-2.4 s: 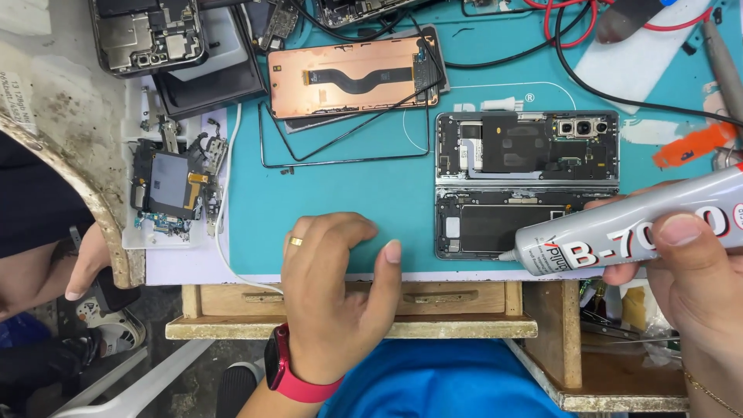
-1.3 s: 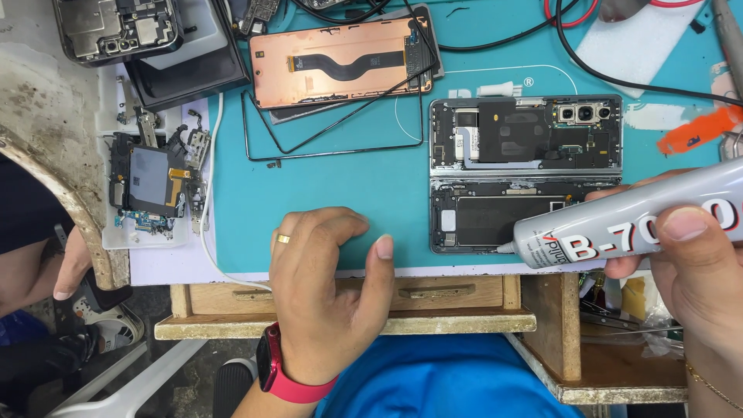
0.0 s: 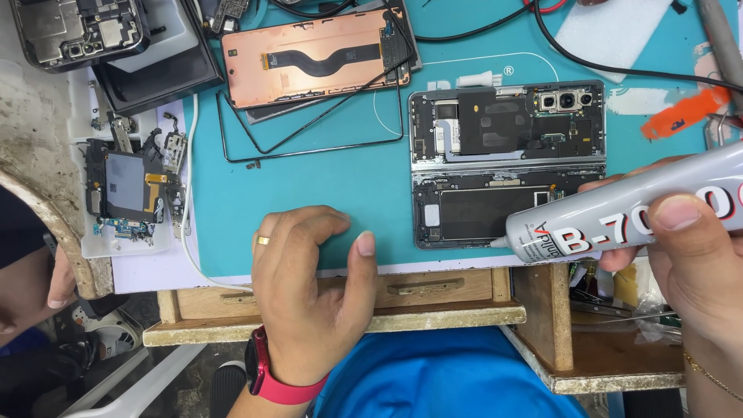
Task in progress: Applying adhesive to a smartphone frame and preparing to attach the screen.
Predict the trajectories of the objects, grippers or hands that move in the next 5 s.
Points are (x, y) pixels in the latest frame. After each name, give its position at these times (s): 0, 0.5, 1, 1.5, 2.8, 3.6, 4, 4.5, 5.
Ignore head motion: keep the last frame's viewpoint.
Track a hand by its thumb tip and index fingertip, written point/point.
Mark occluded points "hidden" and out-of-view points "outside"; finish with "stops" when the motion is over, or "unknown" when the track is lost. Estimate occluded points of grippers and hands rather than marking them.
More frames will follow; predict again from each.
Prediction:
grey B-7000 glue tube: (636, 214) (654, 217) (670, 219) (698, 213) outside (723, 222) (680, 195) (582, 133) (567, 115)
left hand: (362, 235)/(346, 231) (362, 234)/(346, 231) (362, 234)/(347, 231) (362, 232)/(346, 231) (360, 234)/(342, 233) (365, 237)/(347, 235) (352, 248)/(345, 246) (339, 243)/(341, 237) (344, 239)/(342, 235)
right hand: (652, 199)/(607, 197) (672, 201)/(623, 200) (698, 203)/(643, 207) (726, 194)/(702, 202) outside/(728, 225) (737, 269)/(703, 215) unknown

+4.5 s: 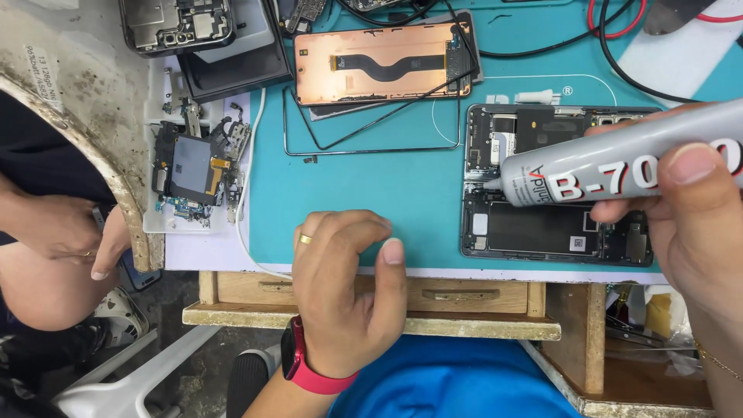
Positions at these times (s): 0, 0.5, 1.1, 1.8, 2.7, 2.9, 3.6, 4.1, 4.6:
grey B-7000 glue tube: (633, 160) (620, 142) (616, 124) (621, 94) (611, 80) (622, 75) (622, 50) (635, 42) (638, 45)
left hand: (390, 245)/(389, 239) (394, 241)/(389, 237) (396, 240)/(388, 235) (405, 240)/(395, 238) (473, 280)/(458, 297) (381, 190)/(372, 204) (380, 187)/(371, 203) stops
right hand: (669, 154)/(618, 135) (643, 128)/(611, 119) (640, 111)/(625, 80) (642, 73)/(638, 62) (639, 51)/(619, 66) (636, 46)/(630, 47) (635, 16)/(629, 24) (657, 5)/(652, 9) (662, 9)/(652, 21)

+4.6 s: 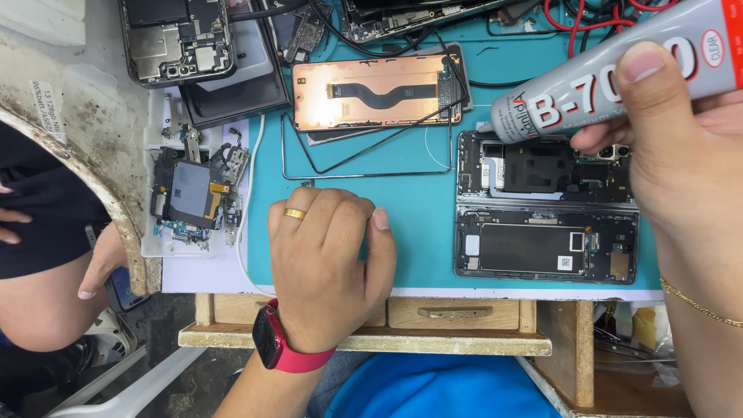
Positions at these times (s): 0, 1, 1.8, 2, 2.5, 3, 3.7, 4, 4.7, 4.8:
grey B-7000 glue tube: (615, 80) (653, 82) (675, 77) (693, 80) (691, 84) (722, 97) outside outside outside outside
left hand: (372, 211)/(366, 228) (509, 248)/(518, 175) (523, 245)/(514, 169) (521, 246)/(513, 168) (521, 246)/(513, 168) stops
right hand: (635, 50)/(627, 57) (678, 49)/(658, 68) (672, 53)/(652, 72) (710, 50)/(692, 69) (704, 55)/(687, 74) outside/(722, 91) outside outside outside outside

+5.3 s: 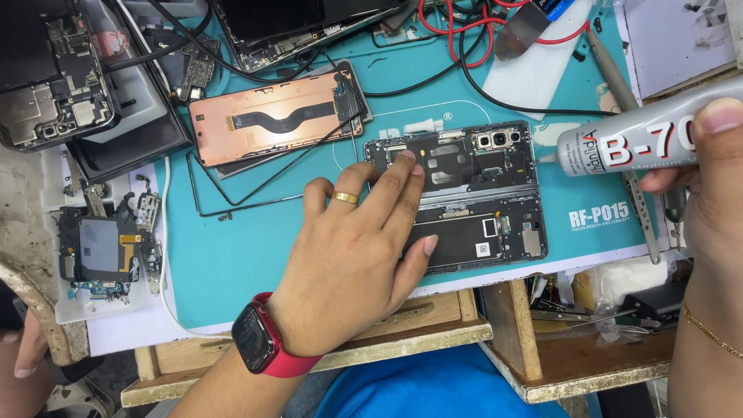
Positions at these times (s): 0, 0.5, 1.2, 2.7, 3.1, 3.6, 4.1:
grey B-7000 glue tube: (662, 136) (659, 145) (656, 145) (491, 144) (511, 148) (551, 153) (595, 153)
left hand: (433, 241)/(418, 170) (432, 242)/(417, 171) (432, 240)/(417, 172) (284, 193)/(304, 150) (291, 195)/(313, 157) (382, 233)/(407, 184) (373, 233)/(398, 184)
right hand: (711, 106)/(683, 119) (707, 114)/(671, 135) (703, 115)/(667, 134) (489, 125)/(480, 145) (519, 129)/(512, 140) (565, 133)/(565, 122) (616, 130)/(591, 147)

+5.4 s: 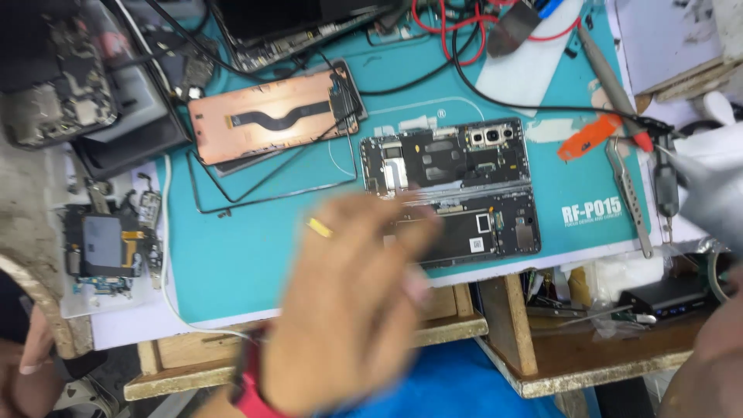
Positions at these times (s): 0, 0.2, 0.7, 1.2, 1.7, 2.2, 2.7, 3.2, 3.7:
grey B-7000 glue tube: (503, 313) (490, 337) (378, 353) (386, 375) (424, 379) (448, 383) (449, 385) (446, 391) (453, 405)
small white glue cap: (417, 122) (417, 122) (417, 122) (406, 111) (542, 254) (532, 340) (528, 342) (503, 364) (508, 384)
left hand: (419, 280)/(436, 219) (532, 412)/(551, 301) (381, 369)/(395, 315) (398, 385)/(404, 354) (441, 390)/(436, 335) (477, 405)/(449, 343) (475, 409)/(448, 346) (471, 417)/(446, 351) outside/(466, 386)

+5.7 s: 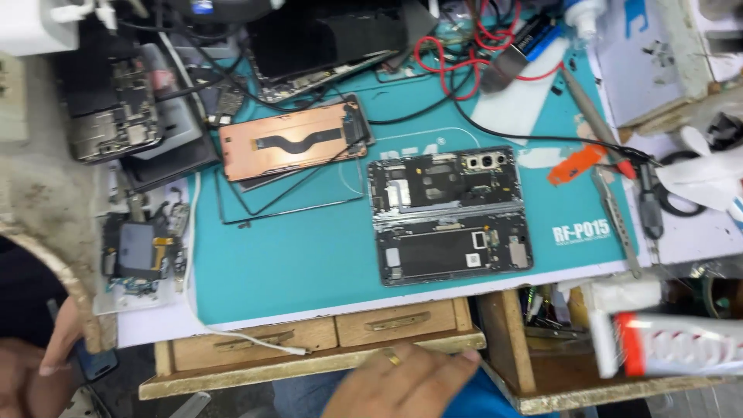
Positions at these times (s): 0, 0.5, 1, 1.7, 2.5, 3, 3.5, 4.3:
thin black bezel frames: (290, 188) (290, 188) (290, 188) (300, 186) (297, 191) (293, 192) (302, 200) (280, 256)
left hand: (484, 417)/(476, 350) (175, 150)/(196, 131) (219, 143)/(228, 144) (293, 183)/(288, 174) (288, 187)/(280, 188) (271, 191)/(271, 201) (255, 230)/(284, 223) (219, 309)/(248, 283)

